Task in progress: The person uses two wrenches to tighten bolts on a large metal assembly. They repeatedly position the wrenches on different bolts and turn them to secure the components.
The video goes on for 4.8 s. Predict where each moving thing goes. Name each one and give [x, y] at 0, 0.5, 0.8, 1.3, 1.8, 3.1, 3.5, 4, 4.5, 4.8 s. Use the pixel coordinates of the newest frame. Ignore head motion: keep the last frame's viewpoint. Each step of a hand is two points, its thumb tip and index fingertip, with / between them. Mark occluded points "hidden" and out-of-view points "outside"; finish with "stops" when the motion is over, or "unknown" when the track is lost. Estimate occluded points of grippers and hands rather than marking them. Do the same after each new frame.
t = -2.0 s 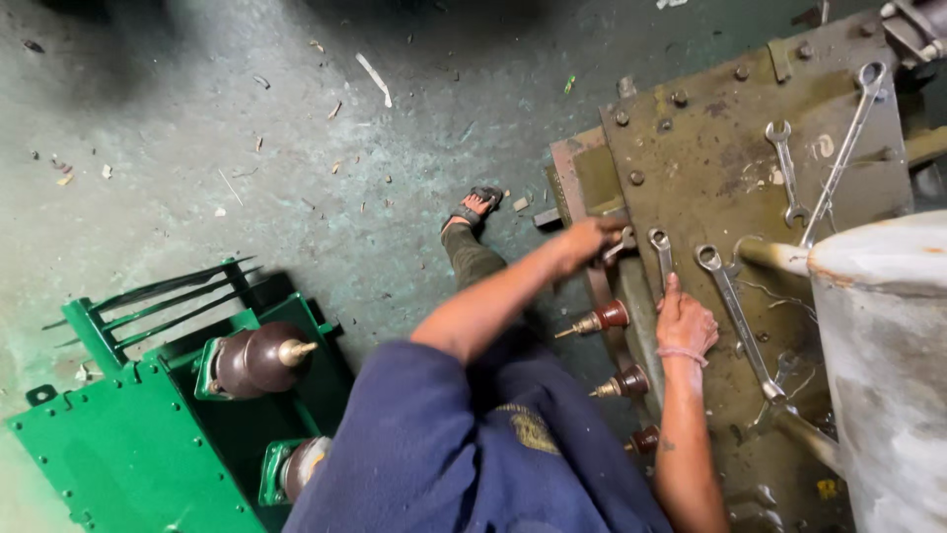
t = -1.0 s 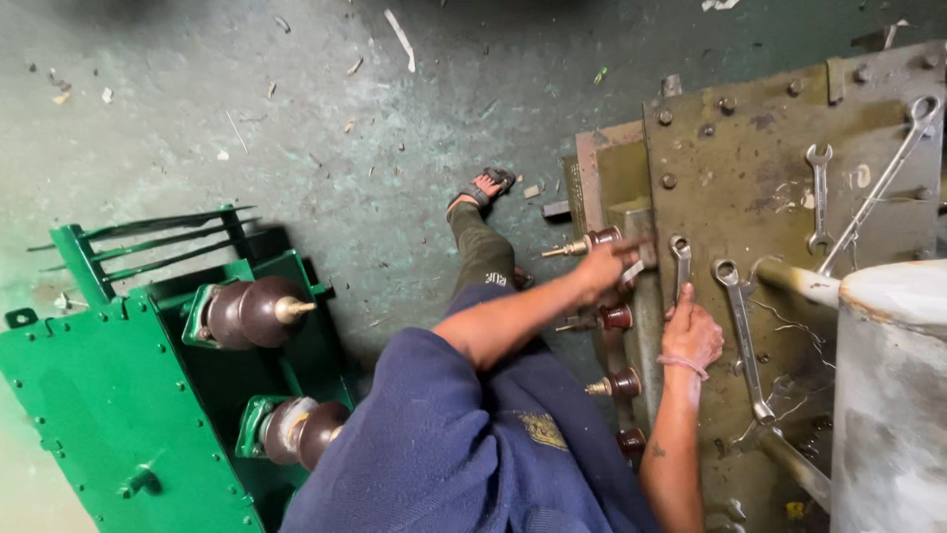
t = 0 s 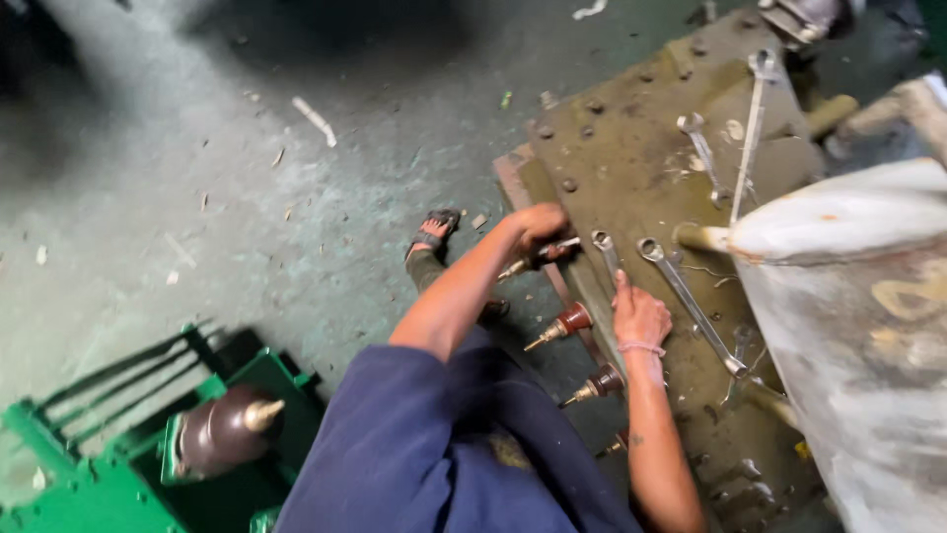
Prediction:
long double ring wrench: [624, 295] [615, 300] [614, 300] [610, 311] stops
open-end wrench: [545, 252] [532, 256] [534, 271] [525, 260] [522, 257] [553, 292] [547, 290] [547, 290] [513, 246] [536, 282]
left hand: [585, 230]/[594, 236] [561, 247]/[563, 254] [562, 244]/[568, 231] [553, 233]/[563, 231] [554, 230]/[566, 230] [554, 246]/[564, 236] [558, 240]/[567, 233] [556, 235]/[563, 233] [553, 225]/[563, 227] [556, 231]/[564, 224]
right hand: [623, 274]/[618, 302] [614, 277]/[610, 307] [608, 274]/[607, 302] [597, 274]/[602, 298] [601, 272]/[603, 300] [592, 272]/[594, 300] [593, 273]/[592, 301] [593, 270]/[594, 301] [593, 275]/[590, 295] [593, 269]/[595, 303]

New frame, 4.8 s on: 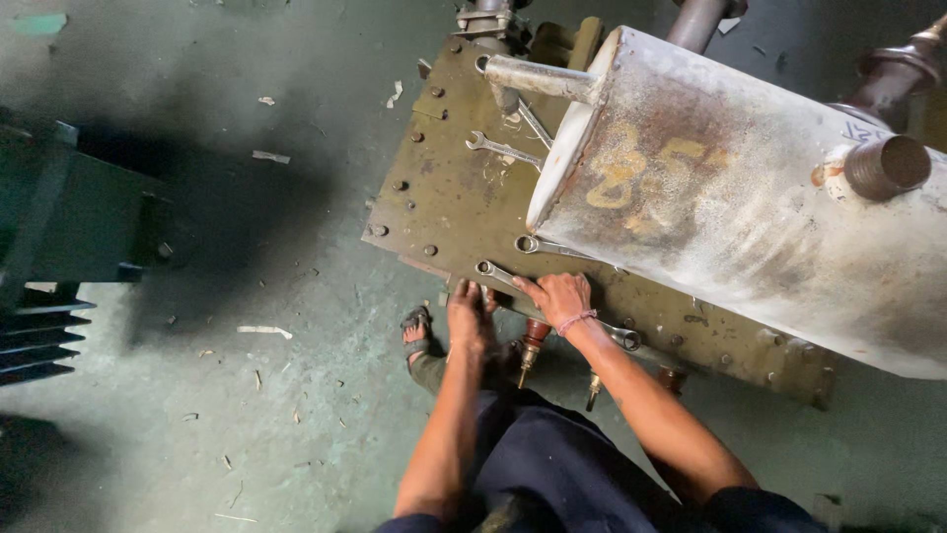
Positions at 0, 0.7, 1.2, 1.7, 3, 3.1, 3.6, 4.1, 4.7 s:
long double ring wrench: [556, 303] [550, 313] [575, 286] [580, 294] [571, 281] [571, 291] [555, 278] [549, 305] [522, 329]
left hand: [469, 277]/[472, 266] [481, 258]/[473, 263] [493, 262]/[484, 267] [499, 266]/[487, 260] [491, 258]/[484, 259] [491, 258]/[486, 265] [486, 268]/[471, 261] [475, 259]/[452, 250] [499, 246]/[486, 246]
right hand: [515, 284]/[543, 305] [520, 299]/[539, 323] [541, 284]/[574, 298] [557, 292]/[587, 310] [559, 282]/[589, 298] [546, 288]/[572, 301] [551, 279]/[568, 260] [531, 321]/[564, 314] [510, 328]/[540, 339]

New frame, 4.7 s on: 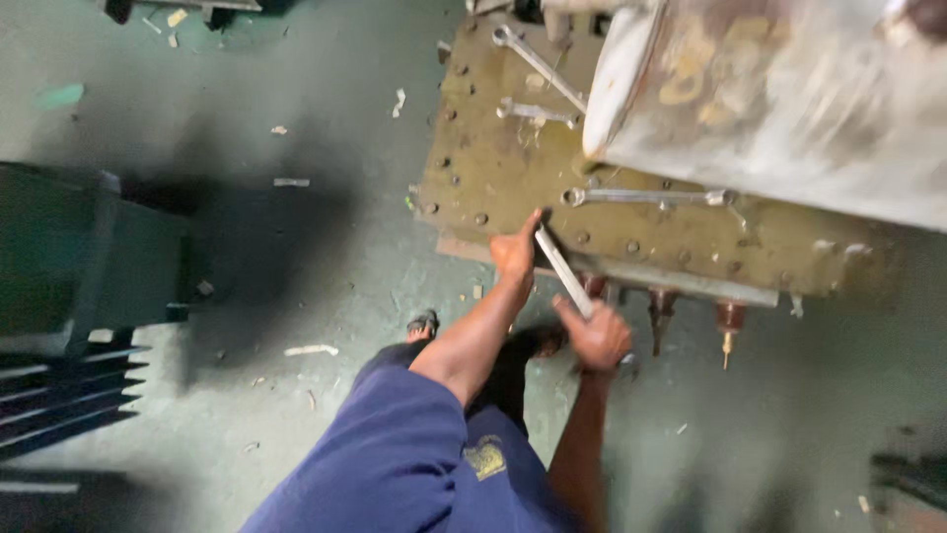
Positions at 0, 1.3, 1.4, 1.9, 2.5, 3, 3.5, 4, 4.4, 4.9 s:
long double ring wrench: [574, 289] [613, 278] [617, 263] [599, 290] [537, 307] [570, 296] [563, 311] [543, 291] [507, 292] [513, 291]
open-end wrench: hidden [500, 301] [500, 300] [504, 299] [493, 295] [490, 293] [559, 323] [582, 299] [622, 314] [626, 320]
left hand: [540, 212]/[525, 217] [535, 241]/[517, 249] [534, 237]/[512, 245] [526, 238]/[493, 252] [521, 230]/[484, 256] [516, 239]/[495, 243] [531, 286]/[556, 302] [545, 274]/[524, 288] [514, 265]/[516, 266] [519, 249]/[522, 261]
right hand: [564, 288]/[593, 297] [606, 267]/[638, 293] [609, 260]/[645, 283] [631, 346]/[637, 325] [533, 388]/[556, 381] [568, 314]/[564, 317] [588, 316]/[589, 309] [593, 329]/[590, 314] [631, 340]/[632, 336] [637, 344]/[637, 342]

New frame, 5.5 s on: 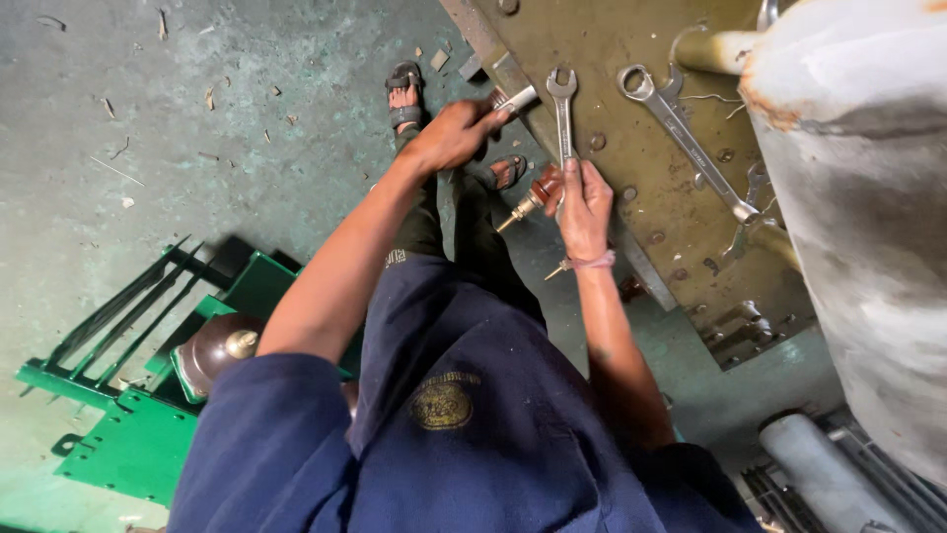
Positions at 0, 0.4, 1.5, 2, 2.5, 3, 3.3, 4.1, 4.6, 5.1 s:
long double ring wrench: [473, 129] [466, 157] [503, 247] [482, 168] [517, 211] [644, 247] [644, 225] [651, 213] [638, 210] [652, 147]
open-end wrench: [565, 145] [558, 156] [569, 219] [494, 209] [488, 262] [518, 170] [524, 171] [558, 200] [562, 193] hidden
left hand: [503, 112]/[494, 125] [459, 181]/[435, 206] [497, 271]/[500, 274] [470, 192]/[475, 179] [495, 274]/[496, 253] [548, 127]/[544, 130] [557, 142]/[566, 119] [586, 146]/[592, 126] [564, 136]/[571, 119] [583, 101]/[571, 98]
right hand: [573, 163]/[556, 178] [564, 172]/[543, 191] [551, 265]/[545, 258] [491, 237]/[490, 234] [507, 204]/[520, 203] [667, 211]/[640, 219] [626, 172]/[624, 199] [628, 162]/[636, 188] [616, 155]/[624, 184] [612, 139]/[629, 155]

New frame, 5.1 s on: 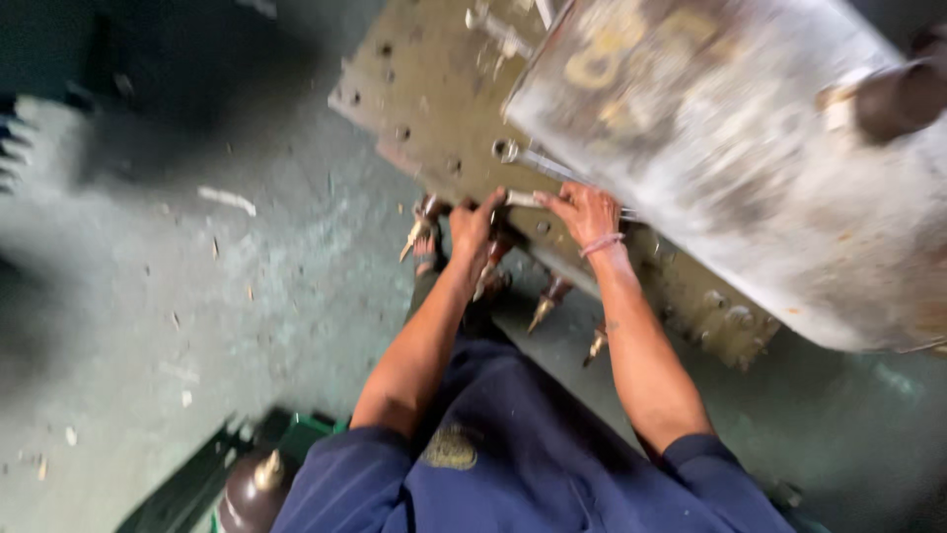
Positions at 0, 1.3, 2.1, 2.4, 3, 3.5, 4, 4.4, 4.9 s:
long double ring wrench: [570, 206] [593, 239] [582, 253] [509, 271] [582, 246] [558, 267] [507, 279] [512, 279] [532, 281]
left hand: [501, 191]/[496, 194] [515, 193]/[511, 200] [514, 193]/[509, 196] [513, 185]/[510, 189] [513, 190]/[510, 192] [512, 189]/[508, 187] [509, 191]/[501, 188] [515, 190]/[511, 194] [518, 191]/[510, 215]
right hand: [534, 209]/[558, 218] [539, 234]/[561, 256] [534, 235]/[551, 260] [525, 245]/[524, 267] [529, 236]/[549, 249] [530, 225]/[540, 252] [526, 234]/[524, 262] [531, 236]/[529, 265] [522, 251]/[524, 271]

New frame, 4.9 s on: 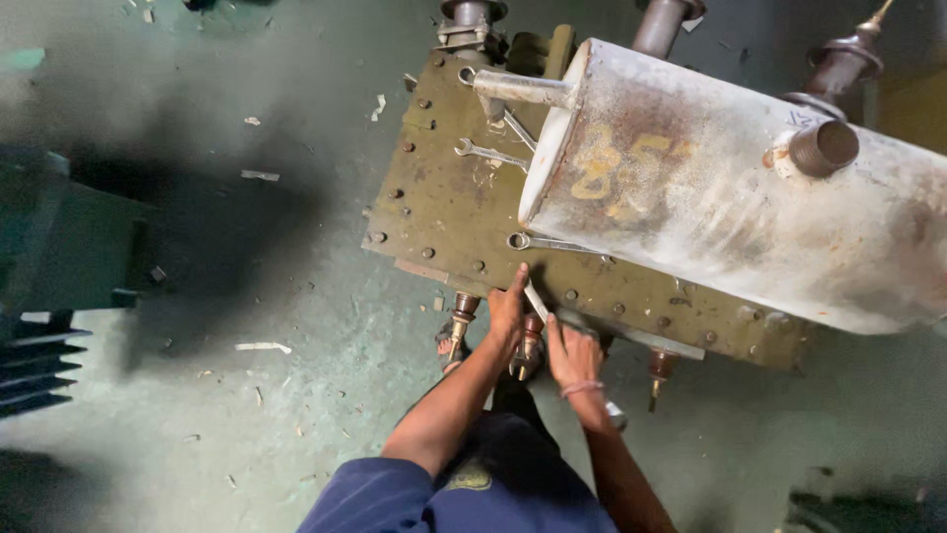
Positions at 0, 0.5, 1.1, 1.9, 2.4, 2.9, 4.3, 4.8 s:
long double ring wrench: [568, 343] [611, 281] [608, 300] [580, 276] [552, 346] [562, 299] [564, 331] [623, 320]
open-end wrench: hidden hidden hidden [500, 333] [505, 339] [498, 347] [497, 335] [525, 330]
left hand: [529, 267]/[529, 290] [533, 255]/[530, 271] [527, 261]/[526, 265] [504, 264]/[502, 274] [509, 265]/[513, 273] [501, 283]/[498, 290] [491, 281]/[497, 290] [529, 306]/[533, 304]
right hand: [551, 319]/[558, 336] [573, 295]/[601, 284] [571, 306]/[605, 305] [568, 288]/[597, 256] [536, 354]/[563, 364] [560, 309]/[583, 269] [554, 330]/[572, 346] [622, 312]/[639, 336]

